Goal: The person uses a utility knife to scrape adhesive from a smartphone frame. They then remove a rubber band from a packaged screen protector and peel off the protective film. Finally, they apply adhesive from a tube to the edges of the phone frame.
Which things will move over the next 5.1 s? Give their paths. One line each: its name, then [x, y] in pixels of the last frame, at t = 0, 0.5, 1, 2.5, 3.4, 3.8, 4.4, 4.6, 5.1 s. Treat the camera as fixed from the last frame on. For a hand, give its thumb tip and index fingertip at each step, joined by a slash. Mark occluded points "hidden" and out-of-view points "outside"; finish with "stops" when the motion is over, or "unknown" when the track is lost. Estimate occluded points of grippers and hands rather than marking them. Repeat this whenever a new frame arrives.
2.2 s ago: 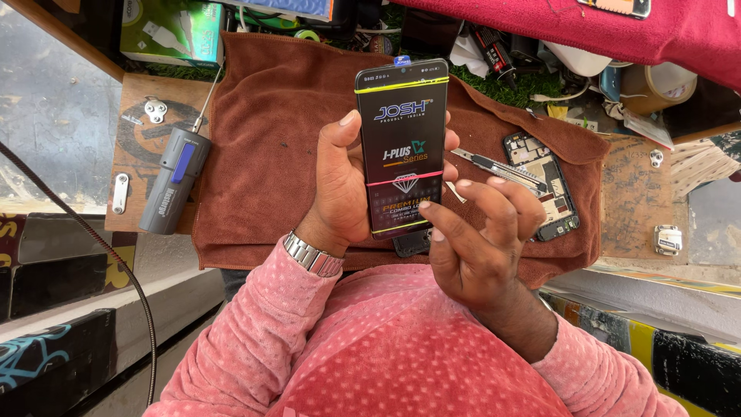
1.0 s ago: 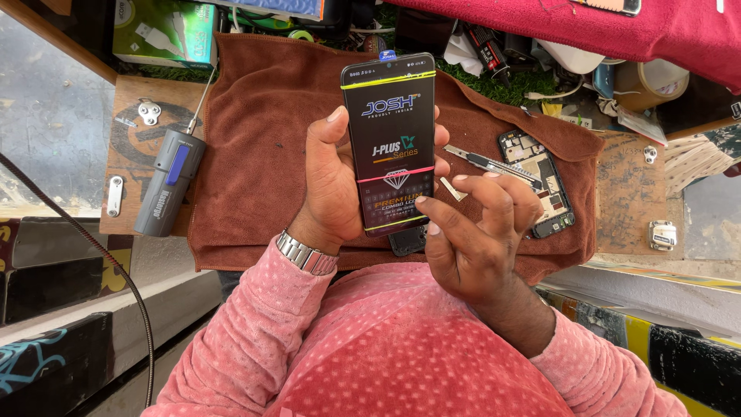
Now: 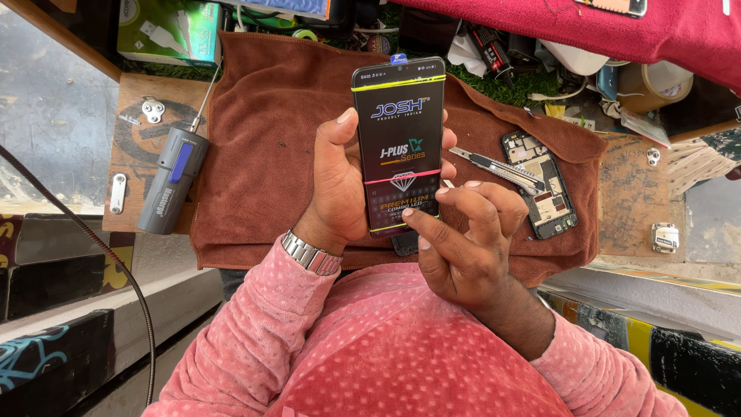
left hand: [344, 105]/[433, 106] [349, 105]/[435, 112] [350, 107]/[435, 110] [347, 104]/[433, 107] [330, 98]/[421, 99] stops
right hand: [418, 232]/[408, 214] [410, 232]/[398, 217] [403, 232]/[386, 217] [414, 235]/[398, 214] [426, 223]/[414, 208] [437, 222]/[424, 203] [424, 228]/[412, 213] [422, 233]/[407, 214] [412, 240]/[396, 219]

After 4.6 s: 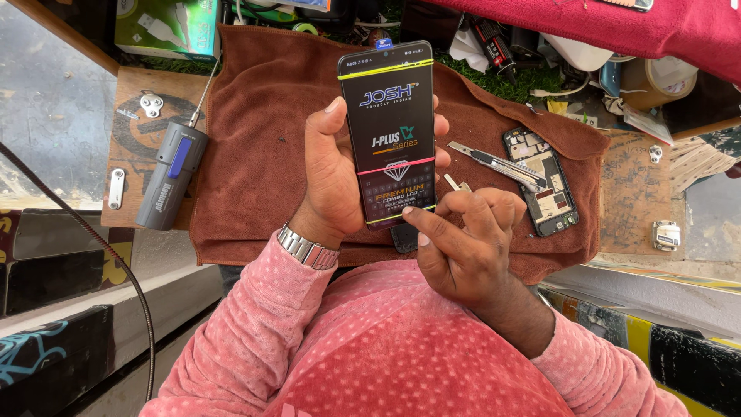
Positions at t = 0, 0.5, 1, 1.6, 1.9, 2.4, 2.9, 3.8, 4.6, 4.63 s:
right hand: [424, 231]/[409, 212] [414, 238]/[398, 216] [404, 239]/[385, 222] [435, 215]/[427, 197] [431, 216]/[428, 205] stops

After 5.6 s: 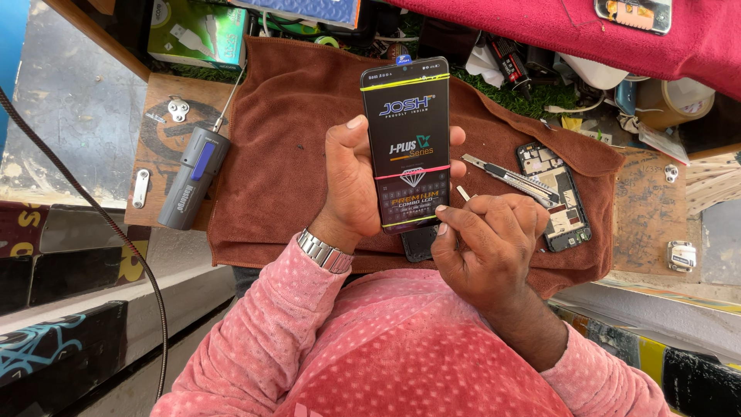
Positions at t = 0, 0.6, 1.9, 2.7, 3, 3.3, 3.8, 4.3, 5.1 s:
smartphone with JOSH screen film and rubber bands: [409, 145] [423, 160] [432, 172] [407, 151] [421, 164] [417, 158] [414, 156] [412, 153] [418, 160]
left hand: [357, 114]/[437, 108] [403, 130]/[449, 125] [381, 112]/[464, 135] [340, 99]/[437, 107] [361, 105]/[450, 123] [353, 102]/[447, 120] [348, 102]/[442, 115] [343, 100]/[440, 109] [357, 103]/[446, 120]
right hand: [444, 225]/[443, 211] [423, 224]/[464, 166] [423, 215]/[480, 167] [414, 238]/[446, 185] [415, 233]/[452, 180] [406, 246]/[423, 212] [410, 233]/[451, 174] [415, 238]/[442, 199] [427, 222]/[466, 181]

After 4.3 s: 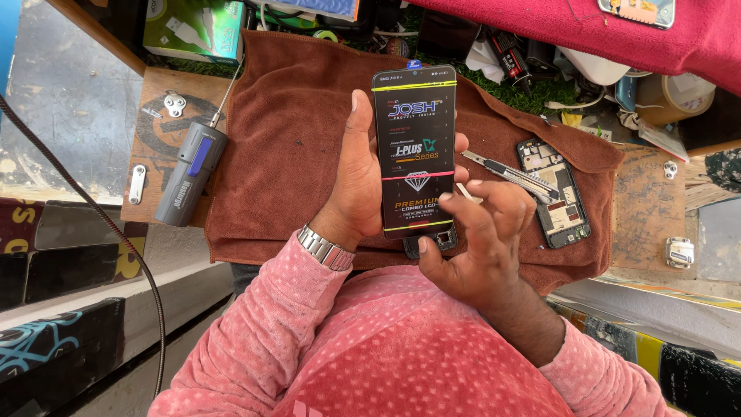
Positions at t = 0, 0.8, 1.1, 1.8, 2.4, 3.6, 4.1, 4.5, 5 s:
smartphone with JOSH screen film and rubber bands: [416, 151] [422, 157] [418, 152] [421, 153] [421, 153] [398, 135] [399, 135] [396, 135] [369, 120]
left hand: [347, 95]/[445, 106] [362, 99]/[451, 117] [351, 96]/[447, 110] [356, 96]/[451, 113] [353, 98]/[450, 108] [326, 94]/[424, 91] [326, 94]/[422, 92] [326, 94]/[421, 92] [287, 88]/[383, 70]
right hand: [418, 236]/[446, 197] [431, 220]/[471, 179] [416, 239]/[433, 204] [419, 234]/[457, 180] [424, 227]/[462, 178] [407, 248]/[408, 216] [408, 247]/[408, 215] [407, 245]/[408, 216] [423, 227]/[432, 189]

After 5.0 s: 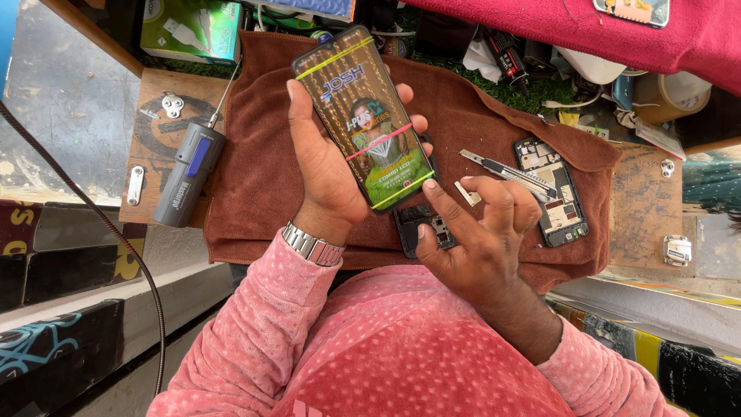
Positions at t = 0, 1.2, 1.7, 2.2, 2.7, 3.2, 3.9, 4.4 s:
smartphone with JOSH screen film and rubber bands: [366, 119] [397, 138] [412, 149] [387, 132] [386, 132] [385, 130] [374, 124] [382, 131]
left hand: [284, 88]/[380, 69] [330, 90]/[424, 92] [345, 96]/[438, 105] [318, 94]/[408, 87] [315, 95]/[405, 85] [313, 92]/[406, 84] [298, 92]/[386, 76] [307, 99]/[397, 82]
right hand: [421, 226]/[430, 189] [417, 226]/[448, 177] [411, 229]/[449, 171] [411, 234]/[428, 200] [413, 233]/[426, 198] [418, 222]/[437, 192] [395, 251]/[392, 211] [395, 244]/[408, 188]

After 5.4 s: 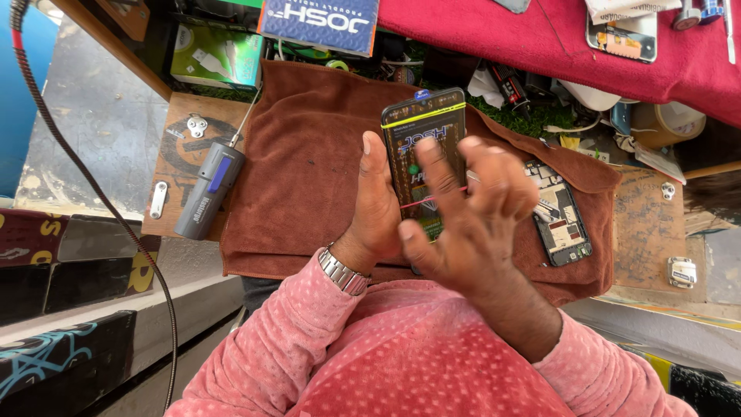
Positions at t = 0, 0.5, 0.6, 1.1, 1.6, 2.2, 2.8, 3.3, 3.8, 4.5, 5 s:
smartphone with JOSH screen film and rubber bands: [430, 166] [437, 174] [435, 178] [437, 179] [413, 158] [403, 156] [440, 190] [407, 160] [433, 181] [437, 184] [430, 174]
left hand: [359, 134]/[445, 133] [372, 141]/[453, 134] [370, 142]/[448, 130] [370, 142]/[452, 134] [340, 129]/[434, 121] [327, 125]/[422, 117] [379, 141]/[467, 150] [331, 121]/[431, 117] [368, 136]/[460, 141] [374, 136]/[466, 147] [360, 128]/[456, 139]
right hand: [403, 223]/[430, 145] [398, 202]/[425, 127] [423, 189]/[458, 110] [427, 186]/[458, 108] [428, 222]/[452, 160] [426, 242]/[457, 186] [448, 190]/[501, 112] [426, 268]/[448, 228] [436, 211]/[481, 142] [441, 207]/[490, 139] [440, 231]/[482, 176]

